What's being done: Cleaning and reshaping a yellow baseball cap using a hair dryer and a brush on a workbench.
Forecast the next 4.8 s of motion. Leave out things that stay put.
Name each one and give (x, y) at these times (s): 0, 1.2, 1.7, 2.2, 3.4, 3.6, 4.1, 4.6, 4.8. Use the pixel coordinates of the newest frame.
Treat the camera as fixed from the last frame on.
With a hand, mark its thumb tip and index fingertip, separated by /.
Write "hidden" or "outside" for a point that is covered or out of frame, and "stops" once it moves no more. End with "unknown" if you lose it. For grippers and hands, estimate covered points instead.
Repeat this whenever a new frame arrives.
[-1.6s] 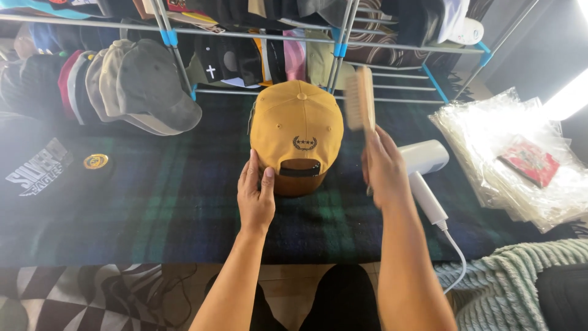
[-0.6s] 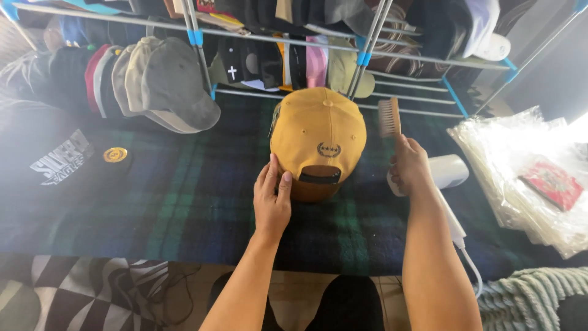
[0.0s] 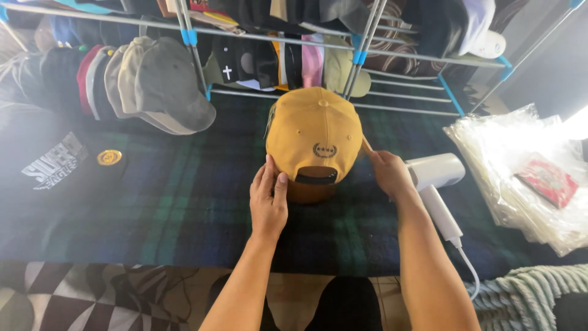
wooden brush: (367, 147) (292, 171) (276, 191) (266, 118) (320, 86) (286, 89) (286, 150) (372, 115) (384, 115)
left hand: (285, 177)/(270, 156) (298, 183)/(280, 163) (273, 197)/(272, 191) (267, 134)/(255, 109) (301, 83)/(299, 88) (279, 89)/(271, 103) (298, 172)/(283, 172) (306, 179)/(286, 154) (306, 181)/(287, 157)
right hand: (374, 146)/(373, 149) (346, 206)/(344, 200) (358, 195)/(357, 192) (361, 158)/(360, 154) (358, 161)/(357, 156) (356, 162)/(355, 156) (305, 215)/(310, 180) (378, 131)/(374, 124) (386, 130)/(374, 145)

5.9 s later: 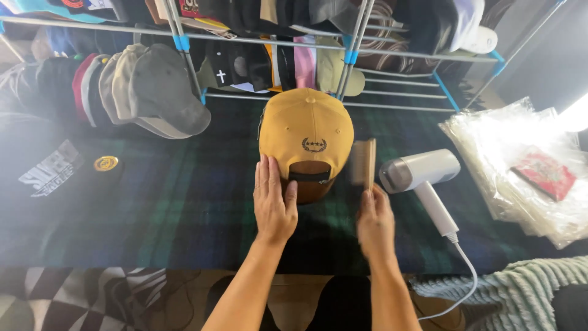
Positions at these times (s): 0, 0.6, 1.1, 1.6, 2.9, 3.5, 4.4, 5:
wooden brush: (367, 173) (345, 107) (323, 172) (313, 192) (339, 178) (330, 111) (384, 162) (366, 106)
left hand: (293, 182)/(273, 161) (293, 180)/(279, 158) (287, 181)/(276, 160) (269, 183)/(268, 160) (280, 181)/(269, 160) stops
right hand: (366, 193)/(367, 186) (356, 116)/(353, 118) (334, 196)/(343, 178) (335, 203)/(338, 197) (348, 198)/(355, 178) (353, 117)/(355, 121) (385, 181)/(379, 187) (377, 118)/(366, 125)

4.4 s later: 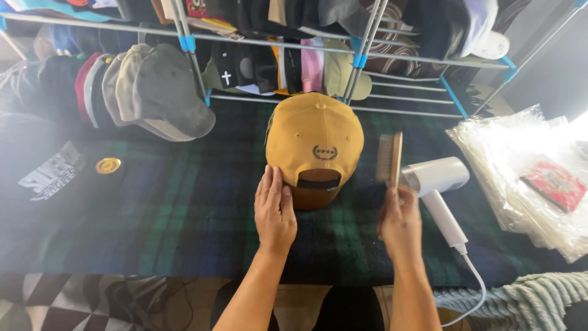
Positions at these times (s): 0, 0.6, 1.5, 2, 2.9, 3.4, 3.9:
wooden brush: (392, 170) (375, 112) (298, 157) (325, 90) (248, 123) (292, 167) (309, 94)
left hand: (285, 188)/(278, 168) (285, 187)/(278, 168) (314, 179)/(294, 149) (310, 89)/(313, 89) (241, 130)/(236, 117) (298, 192)/(275, 165) (303, 105)/(303, 101)
right hand: (393, 190)/(386, 195) (386, 125)/(373, 131) (316, 212)/(318, 178) (362, 142)/(350, 142) stops

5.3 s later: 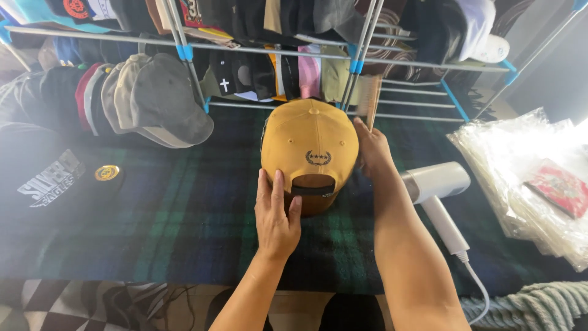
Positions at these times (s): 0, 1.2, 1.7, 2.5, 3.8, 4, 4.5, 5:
yellow baseball cap: (310, 145) (303, 135) (292, 116) (332, 135) (322, 129) (317, 126) (311, 132) (308, 141)
wooden brush: (370, 109) (374, 92) (389, 30) (569, 49) (408, 51) (389, 70) (392, 89) (374, 156)
left hand: (297, 197)/(278, 173) (293, 196)/(269, 170) (271, 198)/(251, 177) (223, 109)/(212, 125) (269, 109)/(261, 83) (274, 113)/(270, 97) (244, 124)/(235, 118) (301, 190)/(261, 154)
right hand: (356, 118)/(355, 136) (350, 120)/(361, 120) (345, 86)/(365, 84) (467, 72)/(483, 85) (360, 97)/(373, 95) (352, 97)/(362, 100) (360, 114)/(367, 132) (331, 188)/(357, 194)

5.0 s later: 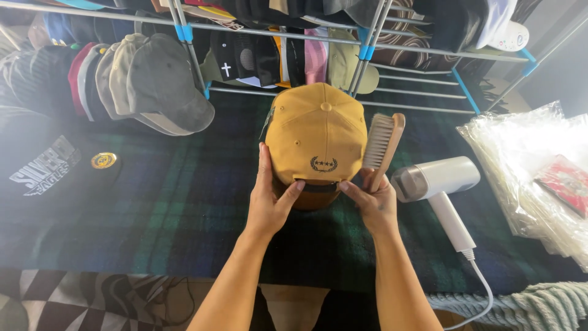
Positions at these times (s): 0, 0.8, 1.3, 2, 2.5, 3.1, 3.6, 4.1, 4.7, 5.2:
wooden brush: (383, 151) (391, 90) (401, 103) (368, 191) stops
white hair dryer: (436, 188) (436, 188) (436, 188) (438, 186) (463, 206) (251, 210) (163, 60) (204, 2) outside (212, 4)
left hand: (304, 183)/(263, 144) (265, 112)/(282, 105) (242, 131)/(252, 113) (223, 174)/(211, 160) (302, 261)/(309, 253) (269, 246)/(289, 258) (216, 80)/(215, 95) (212, 68)/(207, 78) (281, 77)/(247, 89) (260, 76)/(235, 78)
right hand: (334, 182)/(362, 189) (365, 112)/(364, 129) (373, 126)/(370, 136) (441, 209)/(463, 199) (440, 244)/(449, 231) (307, 322)/(324, 252) (404, 180)/(399, 171) (396, 154)/(388, 151) (363, 116)/(354, 109) (359, 114)/(355, 112)

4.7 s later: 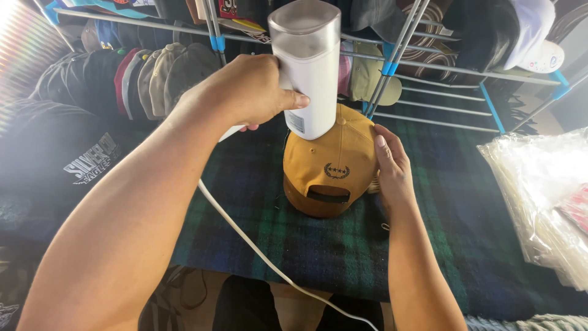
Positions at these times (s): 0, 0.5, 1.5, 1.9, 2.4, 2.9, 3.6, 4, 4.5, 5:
white hair dryer: (303, 74) (276, 76) (247, 123) (245, 117) (306, 73) (298, 76) (241, 192) (238, 187) (234, 165) (229, 139)
left hand: (304, 102)/(273, 110) (285, 98)/(263, 96) (268, 156)/(238, 155) (266, 150)/(242, 147) (309, 113)/(286, 99) (302, 113)/(278, 98) (257, 203)/(254, 216) (256, 198)/(254, 205) (249, 177)/(246, 193) (240, 142)/(235, 156)
right hand: (379, 137)/(372, 127) (376, 135)/(372, 130) (284, 127)/(286, 119) (284, 125)/(280, 112) (312, 105)/(313, 96) (325, 102)/(326, 99) (326, 101)/(329, 97) (281, 145)/(276, 119) (326, 114)/(316, 80) (320, 122)/(314, 115)

